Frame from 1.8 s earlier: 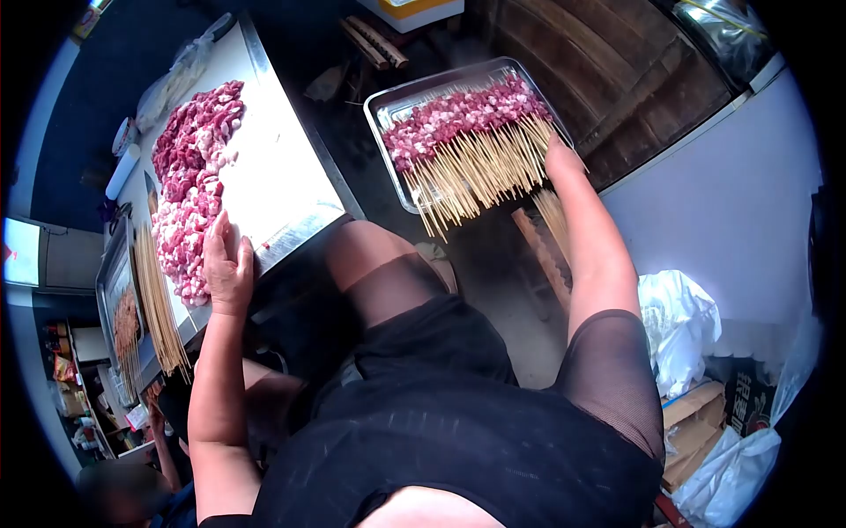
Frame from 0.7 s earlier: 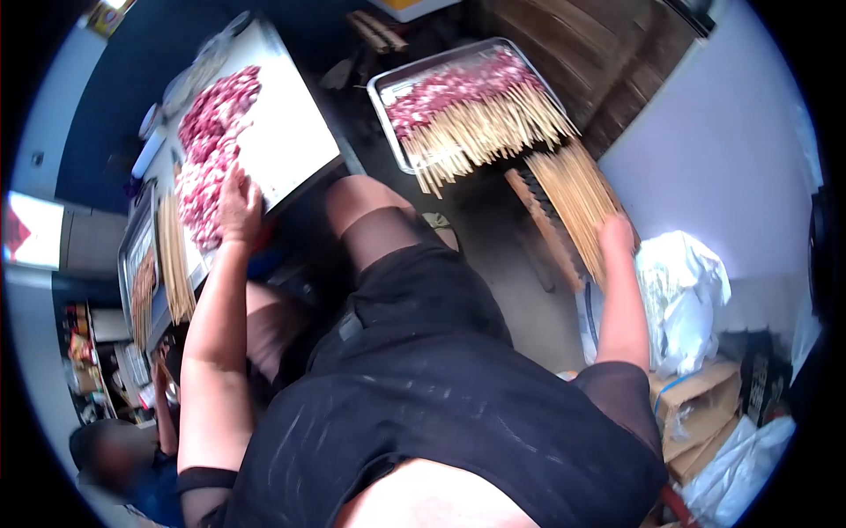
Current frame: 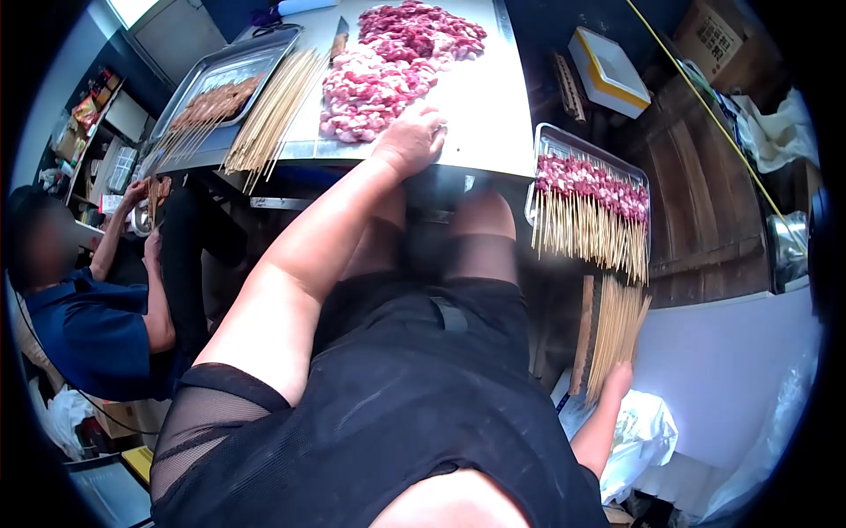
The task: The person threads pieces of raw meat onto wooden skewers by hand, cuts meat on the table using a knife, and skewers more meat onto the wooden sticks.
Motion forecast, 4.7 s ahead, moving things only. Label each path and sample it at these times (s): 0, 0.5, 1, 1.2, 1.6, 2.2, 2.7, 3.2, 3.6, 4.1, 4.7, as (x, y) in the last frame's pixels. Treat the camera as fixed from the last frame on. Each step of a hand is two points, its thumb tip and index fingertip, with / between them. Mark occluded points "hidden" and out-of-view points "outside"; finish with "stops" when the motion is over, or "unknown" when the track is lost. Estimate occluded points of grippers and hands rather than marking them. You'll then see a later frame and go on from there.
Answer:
bunch of wooden skewers: (632, 341) (640, 255) (524, 188) (513, 188) (504, 190) (517, 194) (522, 169) (517, 158) (518, 164) (510, 174) (518, 165)
single wooden skewer: hidden hidden hidden hidden (491, 184) (492, 180) (482, 152) (466, 146) (470, 155) stops
strip of red meat: hidden hidden hidden hidden hidden hidden (414, 69) (432, 78) (438, 80) (442, 92) (442, 97)
left hand: (444, 132)/(445, 121) (442, 132)/(443, 128) (443, 130)/(443, 126) (443, 130)/(443, 126) (443, 133)/(442, 130) (397, 54)/(386, 50) (417, 55)/(427, 67) (435, 80)/(446, 86) (438, 82)/(451, 89) (443, 95)/(457, 99) (446, 92)/(455, 93)
right hand: (618, 364)/(620, 367) (601, 298)/(598, 292) (493, 246)/(484, 257) (488, 245)/(477, 255) (489, 244)/(468, 254) (483, 234)/(478, 223) (494, 210)/(479, 217) (495, 209)/(490, 196) stops

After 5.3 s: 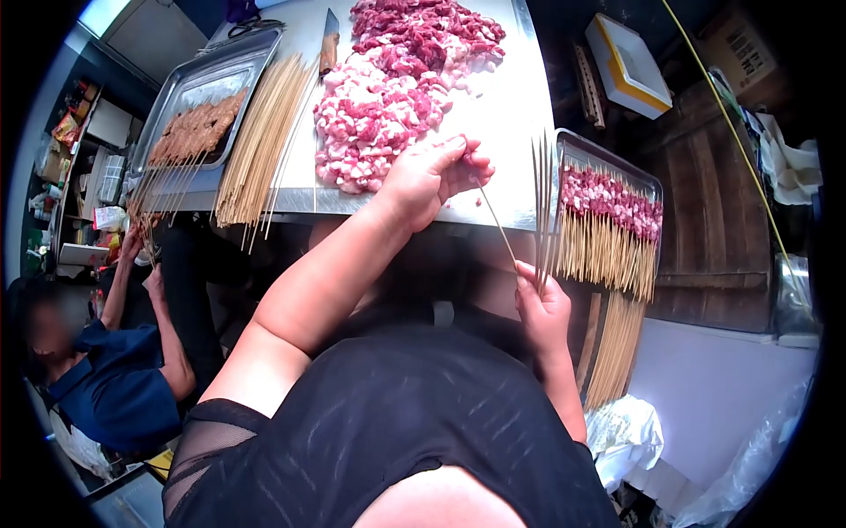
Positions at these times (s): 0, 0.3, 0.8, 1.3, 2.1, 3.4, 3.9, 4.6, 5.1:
bunch of wooden skewers: (543, 224) (541, 223) (530, 210) (517, 176) (572, 191) (515, 191) (527, 190) (528, 191) (516, 195)
single wooden skewer: (493, 215) (489, 215) (474, 208) (461, 178) (517, 177) (462, 189) (471, 185) (475, 190) (461, 195)
strip of red meat: (469, 158) (467, 154) (455, 144) (451, 142) (515, 160) (457, 176) (466, 175) (471, 183) (458, 187)
small piece of pale fatty meat: hidden hidden hidden hidden (432, 89) (424, 108) (430, 108) (445, 128) (440, 142)
left hand: (458, 140)/(475, 146) (465, 150)/(482, 154) (463, 154)/(472, 170) (460, 150)/(470, 177) (438, 101)/(439, 96) (422, 106)/(436, 107) (418, 103)/(440, 108) (436, 125)/(454, 125) (443, 146)/(460, 144)
right hand: (520, 281)/(517, 264) (514, 281)/(510, 265) (497, 274)/(489, 258) (484, 244)/(477, 228) (530, 246)/(524, 228) (495, 257)/(487, 241) (507, 259)/(498, 243) (509, 260)/(501, 244) (491, 261)/(482, 244)

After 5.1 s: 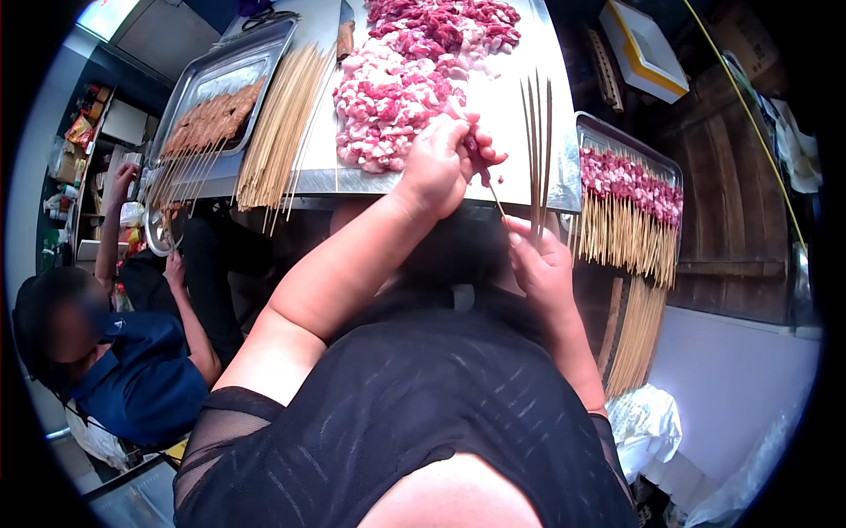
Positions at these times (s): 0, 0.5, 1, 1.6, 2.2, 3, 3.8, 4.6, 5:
bunch of wooden skewers: (538, 172) (561, 166) (589, 163) (572, 169) (587, 172) (578, 172) (567, 167) (558, 175) (560, 180)
single wooden skewer: (484, 172) (504, 154) (531, 150) (516, 159) (534, 159) (524, 161) (507, 152) (504, 160) (504, 162)
strip of red meat: (480, 164) (507, 160) (533, 156) (517, 163) (533, 163) (524, 166) (510, 164) (508, 174) (506, 174)
small piece of pale fatty meat: (461, 119) (495, 120) (525, 122) (506, 129) (525, 129) (515, 135) (496, 131) (494, 141) (496, 140)
piece of pink marbled meat: hidden hidden hidden hidden (449, 68) (467, 56) (470, 64) (477, 76) (485, 82)
chunk of red meat: hidden hidden (458, 88) (456, 71) (459, 146) stops
left hand: (465, 122)/(481, 121) (507, 128)/(521, 131) (452, 109)/(460, 106) (450, 76)/(464, 80) (450, 91)/(450, 84) (456, 51)/(469, 60) (462, 64)/(482, 68) (470, 79)/(486, 84) (470, 85)/(493, 88)
right hand: (515, 238)/(506, 221) (525, 228)/(518, 211) (548, 225)/(541, 207) (538, 228)/(530, 212) (550, 230)/(543, 213) (546, 230)/(537, 215) (537, 232)/(528, 217) (535, 240)/(528, 223) (525, 242)/(520, 224)

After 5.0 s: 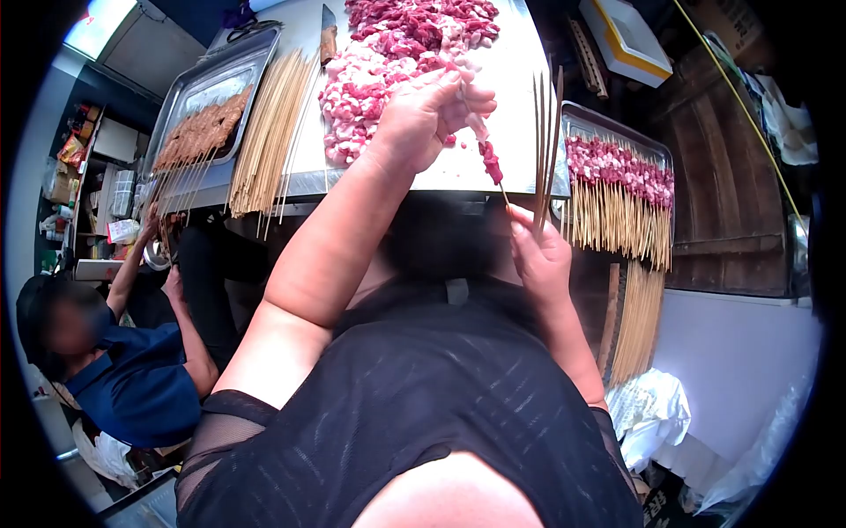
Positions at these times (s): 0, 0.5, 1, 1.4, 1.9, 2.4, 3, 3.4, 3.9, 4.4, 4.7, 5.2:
bunch of wooden skewers: (545, 164) (544, 178) (569, 144) (539, 158) (535, 147) (527, 144) (521, 153) (565, 154) (566, 160) (546, 126) (596, 135) (506, 161)
single wooden skewer: (488, 150) (485, 152) (504, 131) (478, 143) (465, 146) (469, 136) (467, 141) (496, 130) (502, 134) (520, 139) stops
strip of red meat: (490, 162) (487, 160) (509, 138) (485, 154) (472, 155) (472, 138) (488, 139) (500, 140) (504, 133) (519, 134) stops
small piece of pale fatty meat: (478, 129) (480, 126) (499, 112) (473, 127) (467, 122) (462, 118) (479, 113) (490, 110) (495, 110) (511, 116) stops
piece of pink marbled meat: (463, 73) (466, 73) (483, 75) (455, 74) (442, 87) (451, 88) (461, 91) (482, 85) (490, 84) (504, 100) stops
chunk of red meat: (449, 140) (449, 140) (449, 140) (449, 140) (449, 140) (449, 140) (449, 140) (449, 140) (449, 140) (449, 140) (446, 135) (420, 92)
left hand: (448, 76)/(471, 79) (455, 75)/(483, 76) (450, 79)/(479, 82) (437, 73)/(464, 71) (427, 83)/(443, 82) (434, 76)/(469, 79) (469, 92)/(490, 101) (437, 81)/(488, 91) (505, 139)/(523, 147) (429, 99)/(434, 90) (443, 143)/(441, 133) (408, 90)/(425, 89)
right hand: (514, 228)/(508, 210) (509, 225)/(496, 212) (529, 212)/(526, 191) (511, 218)/(509, 199) (503, 215)/(494, 199) (505, 207)/(497, 190) (490, 220)/(481, 200) (520, 206)/(508, 192) (522, 203)/(512, 189) (563, 184)/(561, 168) (566, 204)/(555, 187) (512, 215)/(501, 229)

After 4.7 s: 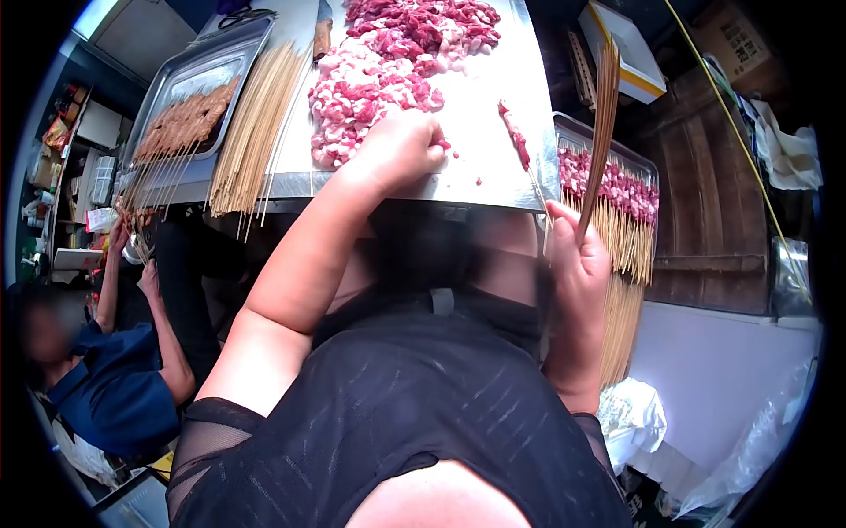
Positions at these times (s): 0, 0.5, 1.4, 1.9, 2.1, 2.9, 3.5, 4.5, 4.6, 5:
bunch of wooden skewers: (598, 158) (502, 176) (507, 121) (509, 154) (505, 144) (505, 114) (496, 123) (549, 150) (563, 148) (565, 109)
chunk of red meat: (442, 144) (419, 99) (456, 152) (472, 153) (461, 148) (452, 170) (455, 174) (446, 168) stops
left hand: (438, 153)/(436, 141) (408, 95)/(426, 96) (440, 149)/(447, 130) (418, 122)/(425, 112) (456, 161)/(463, 159) (451, 172)/(458, 178) (452, 182)/(458, 181) (436, 150)/(429, 128) (432, 162)/(430, 148) (406, 124)/(415, 109)
right hand: (562, 226)/(551, 207) (505, 232)/(492, 245) (480, 141)/(481, 150) (489, 145)/(485, 156) (482, 149)/(473, 153) (474, 167)/(467, 169) (465, 185)/(463, 176) (512, 180)/(499, 176) (541, 178)/(520, 175) (553, 164)/(536, 169)

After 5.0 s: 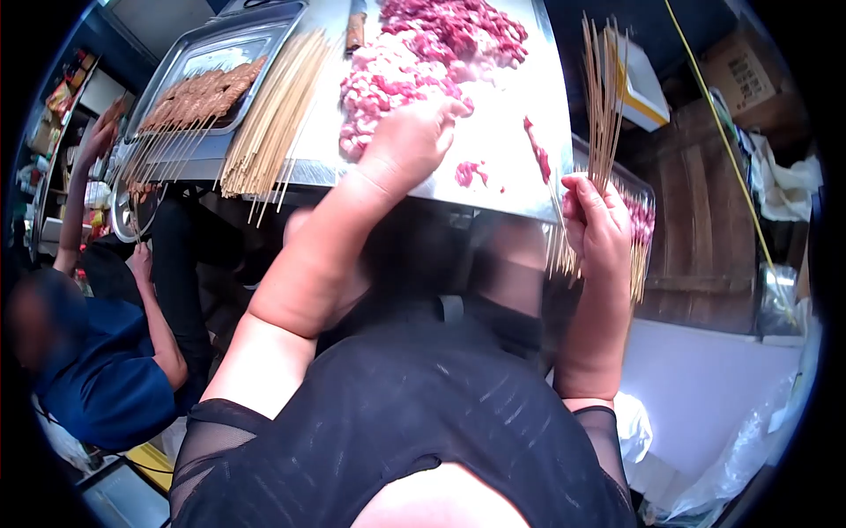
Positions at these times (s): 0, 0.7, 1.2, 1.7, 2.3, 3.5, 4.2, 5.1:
bunch of wooden skewers: (600, 132) outside outside (650, 113) (603, 225) (539, 204) (515, 165) (527, 37)
knife with wooden handle: (356, 24) (352, 17) (369, 10) (610, 116) (563, 217) (517, 224) (497, 184) (484, 70)
chunk of red meat: (471, 174) (471, 174) (471, 174) (471, 174) (471, 174) (488, 175) (485, 169) (467, 169)
left hand: (449, 125)/(458, 112) (484, 189)/(494, 189) (476, 184)/(488, 182) (432, 151)/(442, 138) (458, 164)/(455, 162) (474, 173)/(485, 166) (473, 177)/(487, 168) (493, 227)/(502, 221)
right hand: (585, 180)/(569, 183) (344, 25)/(353, 19) (350, 2)/(363, 6) (634, 153)/(584, 116) (556, 283)/(550, 270) (529, 273)/(531, 234) (515, 227)/(508, 202) (528, 108)/(509, 84)

